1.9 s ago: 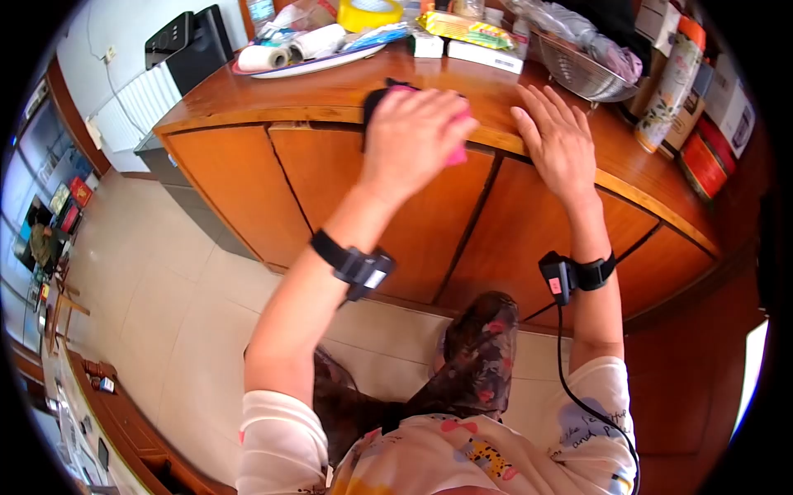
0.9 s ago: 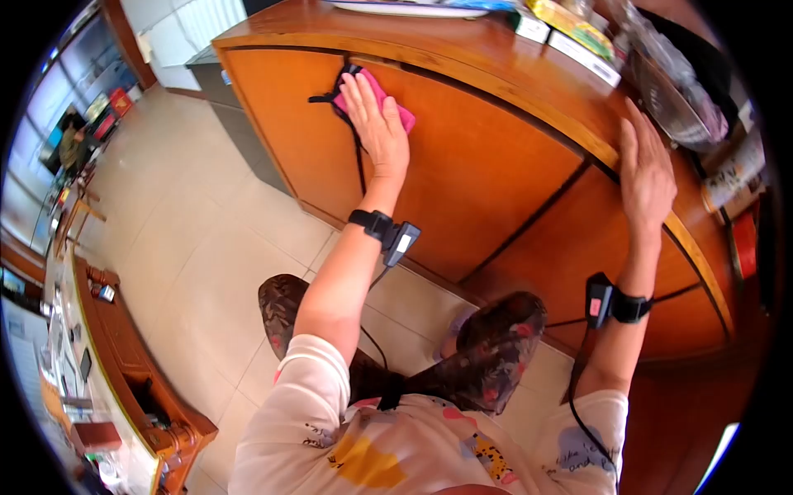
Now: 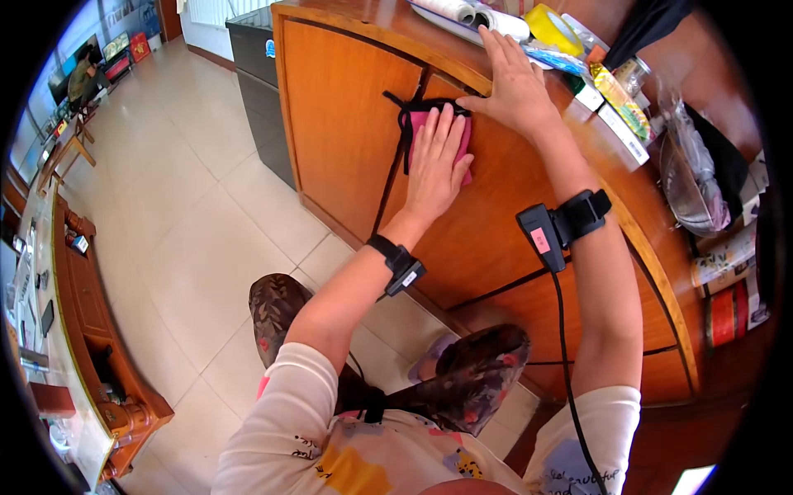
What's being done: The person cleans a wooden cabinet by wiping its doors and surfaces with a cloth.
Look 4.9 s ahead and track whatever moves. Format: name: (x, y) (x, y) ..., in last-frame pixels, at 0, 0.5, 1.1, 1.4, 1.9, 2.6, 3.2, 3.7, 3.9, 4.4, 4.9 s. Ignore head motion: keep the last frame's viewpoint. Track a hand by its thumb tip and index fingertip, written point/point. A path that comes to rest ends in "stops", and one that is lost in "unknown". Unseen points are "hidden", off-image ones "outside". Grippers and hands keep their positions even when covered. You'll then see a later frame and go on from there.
pink cloth with black trim: (436, 140) (445, 164) (467, 198) (471, 161) (488, 155) (458, 148) (472, 195) (456, 138) (503, 182) (474, 177) (459, 224)
left hand: (467, 156)/(461, 115) (471, 167)/(462, 131) (490, 198)/(487, 161) (514, 195)/(510, 156) (527, 178)/(518, 135) (497, 172)/(486, 132) (483, 205)/(487, 172) (496, 164)/(493, 123) (531, 226)/(546, 197) (481, 196)/(493, 164) (461, 259)/(489, 243)

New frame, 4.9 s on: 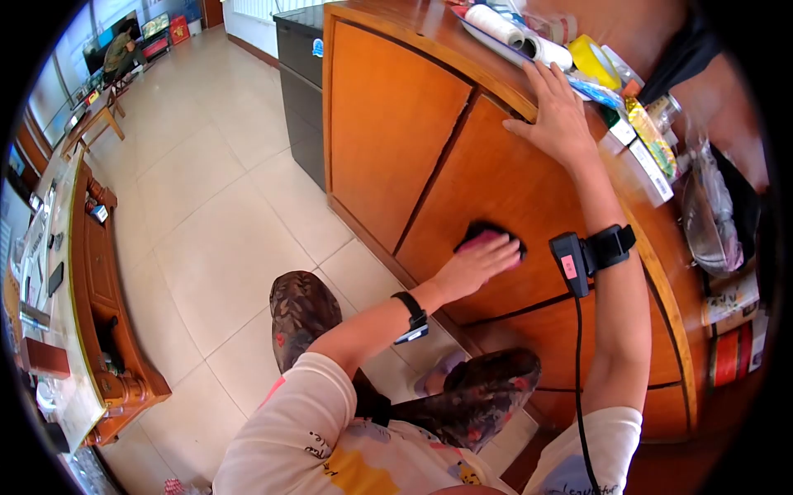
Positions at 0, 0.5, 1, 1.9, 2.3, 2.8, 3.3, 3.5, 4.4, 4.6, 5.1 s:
pink cloth with black trim: (491, 244) (353, 66) (391, 67) (381, 90) (432, 154) (355, 65) (381, 179) (405, 153) (376, 116) (375, 155) (343, 135)
left hand: (488, 278)/(518, 266) (333, 39)/(341, 32) (421, 75)/(407, 53) (402, 100)/(389, 81) (440, 159)/(436, 134) (354, 51)/(349, 39) (393, 176)/(377, 168) (414, 140)/(401, 120) (385, 118)/(371, 100) (388, 158)/(371, 145) (346, 129)/(334, 123)

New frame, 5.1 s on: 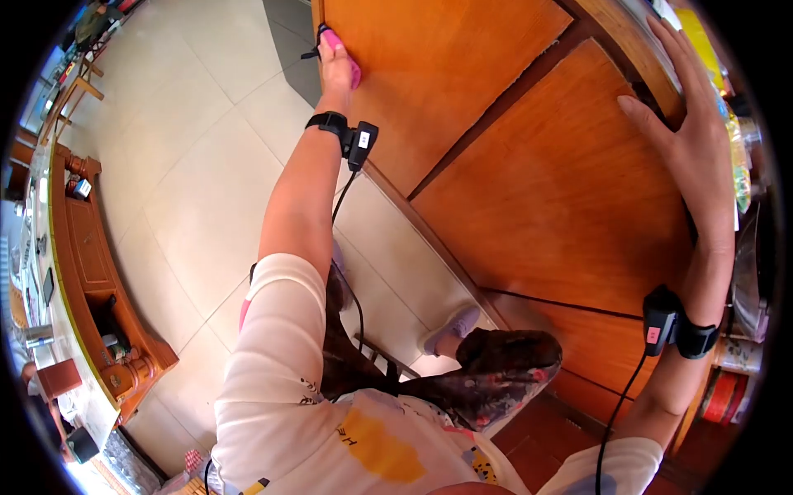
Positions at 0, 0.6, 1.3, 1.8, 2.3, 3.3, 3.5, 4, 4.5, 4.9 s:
pink cloth with black trim: (338, 57) (435, 147) (344, 87) (340, 115) (366, 152) (367, 147) (395, 176) (441, 141) (396, 172) (433, 183)
left hand: (342, 49)/(325, 42) (452, 135)/(433, 109) (347, 79)/(330, 65) (342, 111)/(330, 105) (374, 147)/(363, 144) (369, 145)/(363, 142) (393, 168)/(392, 168) (462, 171)/(451, 134) (398, 167)/(388, 167) (441, 180)/(430, 172)
right hand: (641, 100)/(652, 29) (634, 102)/(667, 26) (652, 98)/(653, 31) (715, 203)/(726, 161) (744, 212)/(737, 154) (733, 211)/(732, 176) (716, 179)/(709, 146) (721, 172)/(712, 147) (729, 192)/(717, 161) (646, 114)/(656, 46)

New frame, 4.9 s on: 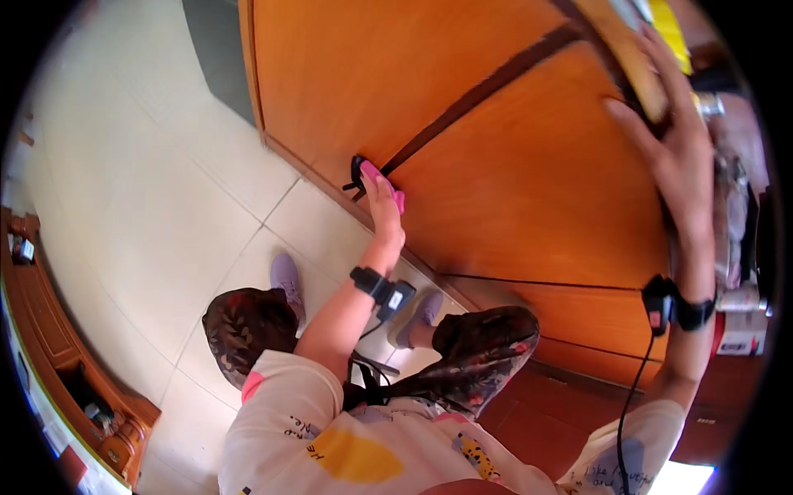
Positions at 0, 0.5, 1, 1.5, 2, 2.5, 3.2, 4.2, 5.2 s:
pink cloth with black trim: (377, 183) (534, 80) (580, 203) (583, 115) (634, 273) (628, 323) (680, 323) (671, 401) (691, 322)
left hand: (385, 179)/(372, 172) (574, 120)/(549, 51) (565, 246)/(601, 240) (614, 149)/(584, 71) (631, 324)/(645, 276) (626, 344)/(648, 315) (652, 222)/(692, 195) (651, 226)/(692, 193) (647, 215)/(690, 191)

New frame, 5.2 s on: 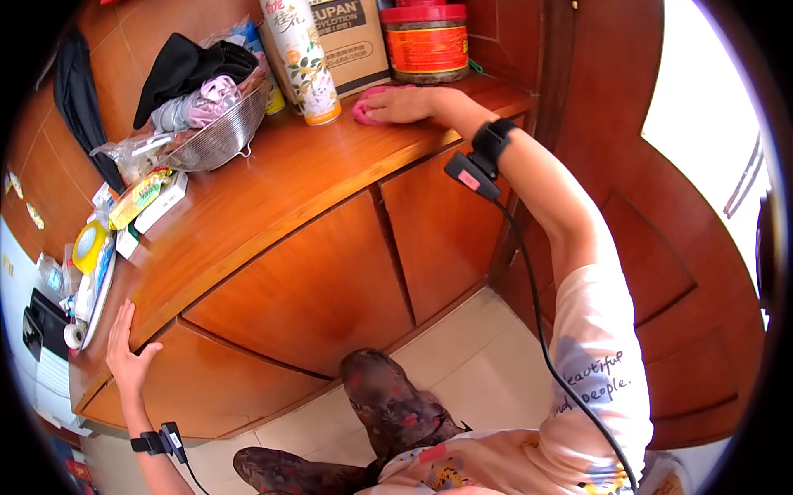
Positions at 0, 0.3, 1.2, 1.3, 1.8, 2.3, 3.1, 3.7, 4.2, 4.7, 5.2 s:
pink cloth with black trim: (384, 104) (460, 89) (414, 179) (422, 203) (515, 143) (448, 195) (435, 155) (411, 170) (431, 163) (370, 202) (257, 265)
right hand: (367, 119)/(361, 113) (451, 96)/(449, 84) (382, 203)/(407, 172) (384, 222)/(413, 196) (509, 144)/(506, 138) (445, 202)/(464, 178) (445, 167)/(444, 144) (417, 184)/(406, 160) (431, 177)/(428, 149) (357, 216)/(342, 192) (263, 282)/(233, 269)

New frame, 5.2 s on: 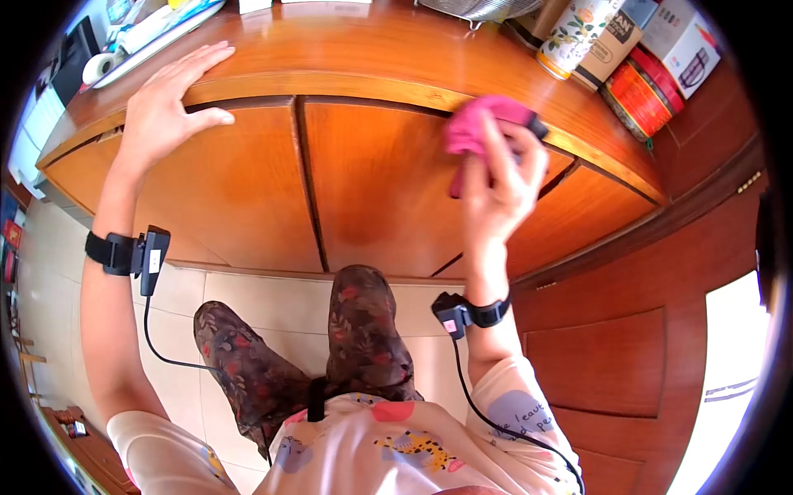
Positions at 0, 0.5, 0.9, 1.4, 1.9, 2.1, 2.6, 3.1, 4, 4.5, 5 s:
pink cloth with black trim: (489, 134) (372, 100) (341, 94) (466, 133) (561, 166) (537, 153) (572, 178) (565, 171) (414, 116) (512, 186) (342, 186)
left hand: (221, 117)/(232, 48) (234, 116)/(231, 48) (240, 115)/(231, 49) (236, 114)/(234, 50) (233, 114)/(234, 50) (231, 112)/(235, 48) (230, 113)/(238, 48) (230, 114)/(237, 47) (237, 113)/(241, 47) (232, 113)/(240, 49) (241, 114)/(242, 48)
right hand: (464, 150)/(467, 113) (353, 119)/(339, 76) (331, 109)/(324, 77) (486, 132)/(510, 124) (561, 151)/(578, 157) (557, 149)/(576, 154) (560, 161)/(582, 170) (562, 161)/(578, 167) (346, 131)/(342, 100) (495, 179)/(541, 172) (355, 206)/(336, 183)

